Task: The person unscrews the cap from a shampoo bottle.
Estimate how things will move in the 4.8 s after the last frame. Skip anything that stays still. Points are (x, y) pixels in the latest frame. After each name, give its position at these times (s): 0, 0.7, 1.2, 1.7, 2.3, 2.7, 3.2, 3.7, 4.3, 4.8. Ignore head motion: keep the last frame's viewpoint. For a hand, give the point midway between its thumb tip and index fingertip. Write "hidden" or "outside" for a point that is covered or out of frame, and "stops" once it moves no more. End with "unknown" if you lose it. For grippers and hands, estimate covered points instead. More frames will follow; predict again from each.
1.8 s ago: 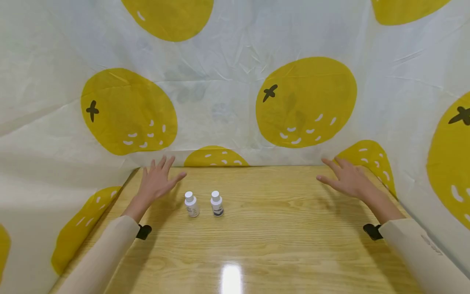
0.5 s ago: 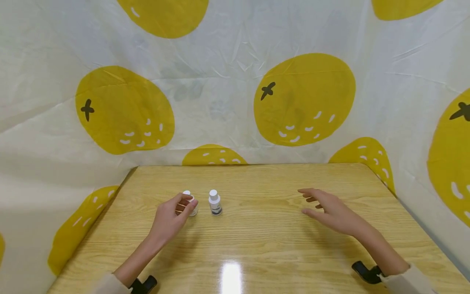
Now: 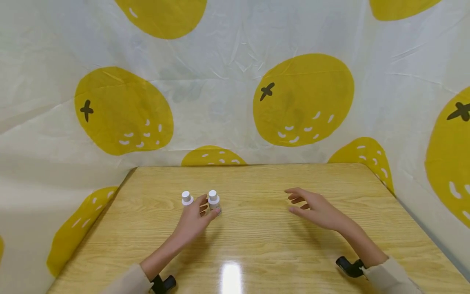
small white shampoo bottle with dark label and white cap: (214, 203) (219, 203) (233, 203) (242, 204) (246, 205) (247, 206) (247, 209) stops
left hand: (218, 202) (225, 203) (241, 202) (251, 203) (254, 207) (256, 209) (257, 212) stops
right hand: (292, 201) (282, 200) (273, 197) (265, 195) (260, 196) (259, 199) (258, 205) stops

